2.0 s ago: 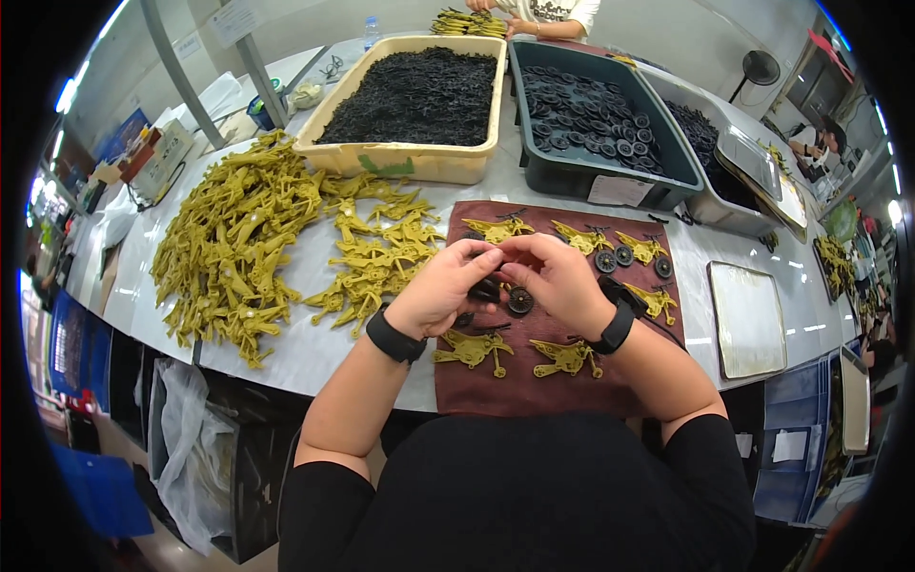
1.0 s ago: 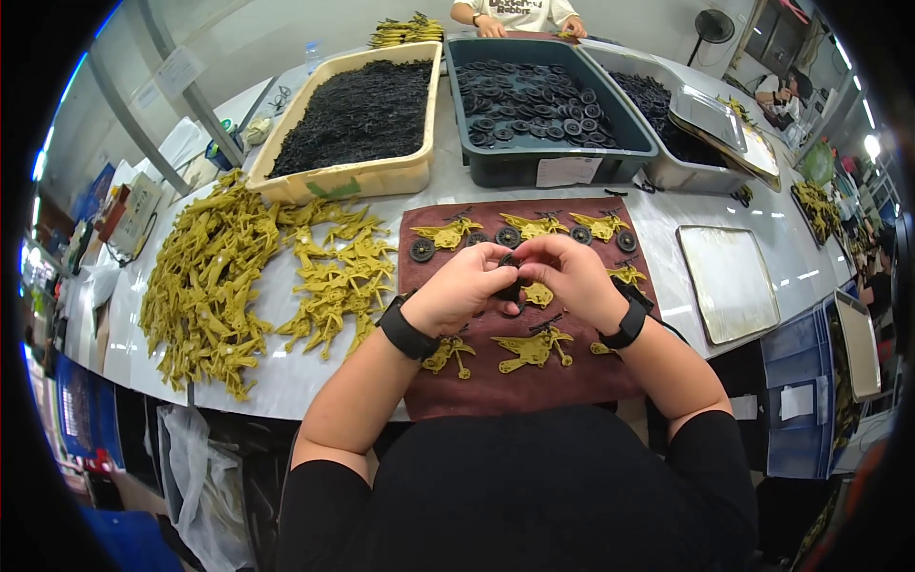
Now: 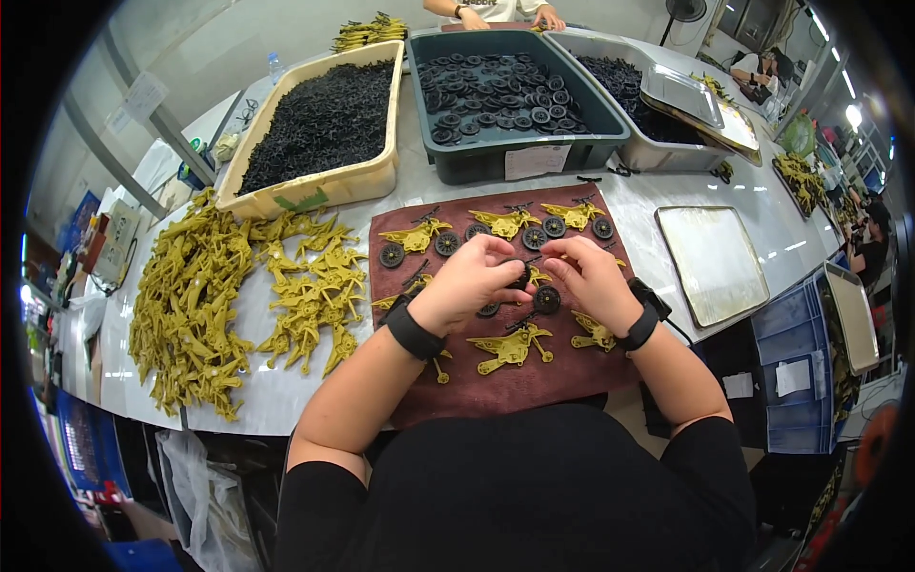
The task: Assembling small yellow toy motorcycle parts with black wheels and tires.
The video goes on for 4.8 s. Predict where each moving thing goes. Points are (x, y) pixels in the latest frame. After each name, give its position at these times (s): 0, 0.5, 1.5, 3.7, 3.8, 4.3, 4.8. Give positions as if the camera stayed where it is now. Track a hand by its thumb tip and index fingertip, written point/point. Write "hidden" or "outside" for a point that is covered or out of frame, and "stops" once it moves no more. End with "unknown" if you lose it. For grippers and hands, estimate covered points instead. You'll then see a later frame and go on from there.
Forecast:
black toy wheel: hidden (581, 269) (633, 268) (622, 279) stops
black toy wheel: (515, 276) (531, 254) (569, 285) stops
left hand: (521, 266)/(514, 252) (553, 259)/(545, 244) (568, 296)/(567, 267) (447, 140)/(458, 121) (447, 146)/(457, 125) (463, 173)/(455, 141) (469, 164)/(473, 156)
right hand: (551, 268)/(553, 260) (590, 261)/(590, 258) (633, 265)/(628, 257) (657, 293)/(649, 287) stops

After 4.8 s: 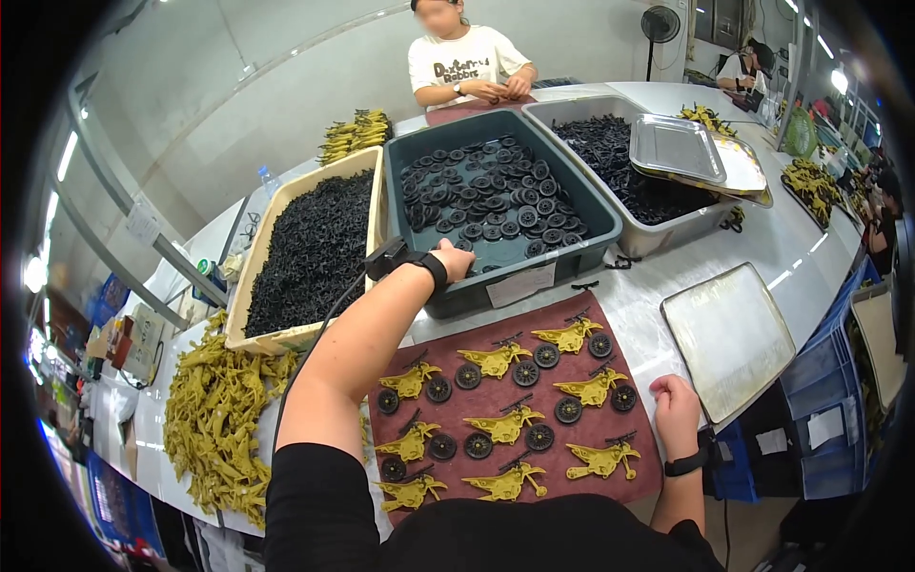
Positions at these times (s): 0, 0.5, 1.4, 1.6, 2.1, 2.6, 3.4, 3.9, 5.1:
handful of black toy wheels: hidden hidden (454, 259) (456, 262) hidden hidden hidden hidden (550, 382)
left hand: (463, 280)/(468, 268) (444, 293)/(457, 275) (440, 267)/(458, 249) (444, 262)/(462, 243) (432, 256)/(445, 251) (428, 261)/(441, 256) (422, 253)/(436, 247) (426, 250)/(441, 239) (545, 360)/(570, 362)

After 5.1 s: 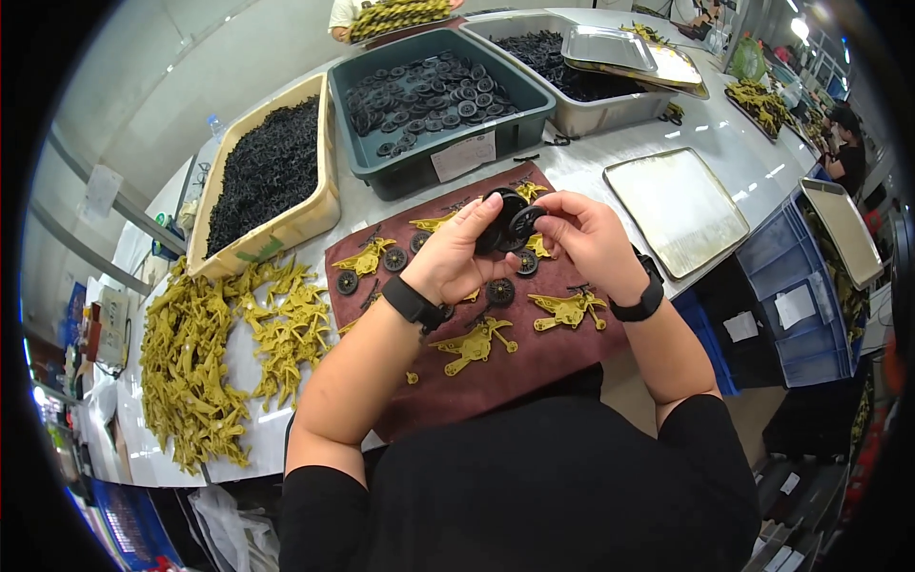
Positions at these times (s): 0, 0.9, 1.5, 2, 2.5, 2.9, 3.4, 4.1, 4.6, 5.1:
handful of black toy wheels: (499, 222) (519, 286) (493, 286) (477, 296) (471, 318) (448, 309) (442, 325) (391, 342) (382, 357) (376, 361)
black toy wheel: (526, 222) (601, 324) hidden hidden (602, 321) stops
black toy wheel: hidden hidden (548, 310) (541, 327) stops
black toy wheel: hidden hidden hidden hidden (481, 298) (510, 306) (508, 344) hidden hidden hidden
left hand: (491, 197)/(516, 203) (519, 261)/(529, 269) (484, 261)/(501, 269) (468, 270)/(483, 279) (471, 293)/(487, 296) (438, 295)/(449, 295) (432, 310)/(442, 311) (392, 336)/(395, 313) (380, 349)/(379, 325) (371, 354)/(372, 330)
right hand: (540, 226)/(534, 215) (611, 313)/(614, 306) (560, 303)/(563, 295) (547, 323)/(550, 310) (492, 303)/(500, 291) (522, 307)/(523, 300) (500, 318)/(508, 302) (466, 357)/(467, 346) (465, 354)/(459, 342) (474, 366)/(457, 347)

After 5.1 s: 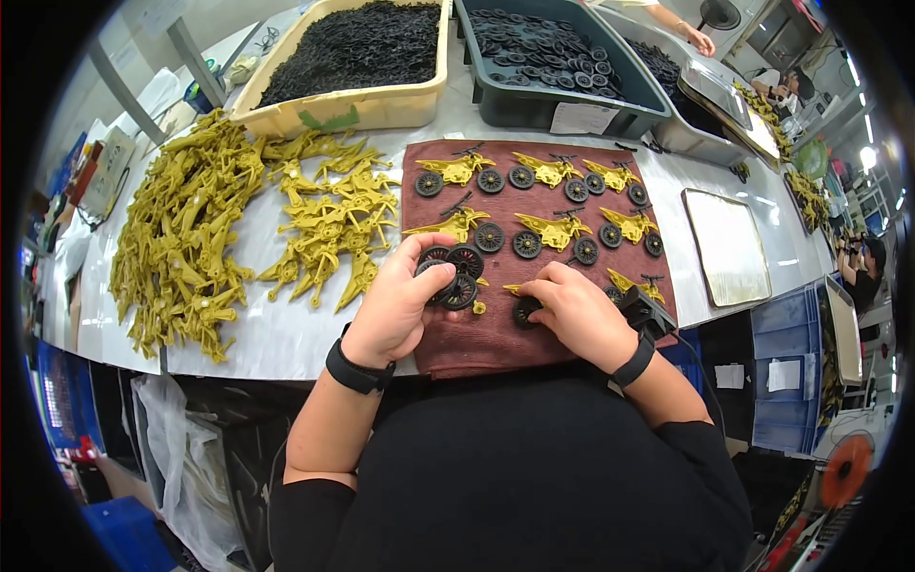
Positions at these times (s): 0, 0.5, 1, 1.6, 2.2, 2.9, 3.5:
handful of black toy wheels: (449, 277) (447, 276) (458, 292) (400, 286) (388, 306) (387, 307) (396, 317)
black toy wheel: hidden hidden (480, 276) (465, 278) (454, 279) (487, 324) (478, 308)
left hand: (452, 267)/(454, 243) (449, 265)/(451, 242) (464, 284)/(467, 258) (418, 276)/(415, 252) (401, 291)/(402, 278) (397, 289)/(400, 280) (414, 307)/(416, 297)
right hand: (537, 317)/(527, 293) (535, 321)/(522, 299) (496, 281)/(499, 262) (483, 277)/(482, 269) (469, 280)/(464, 274) (494, 323)/(489, 312) (473, 292)/(476, 276)

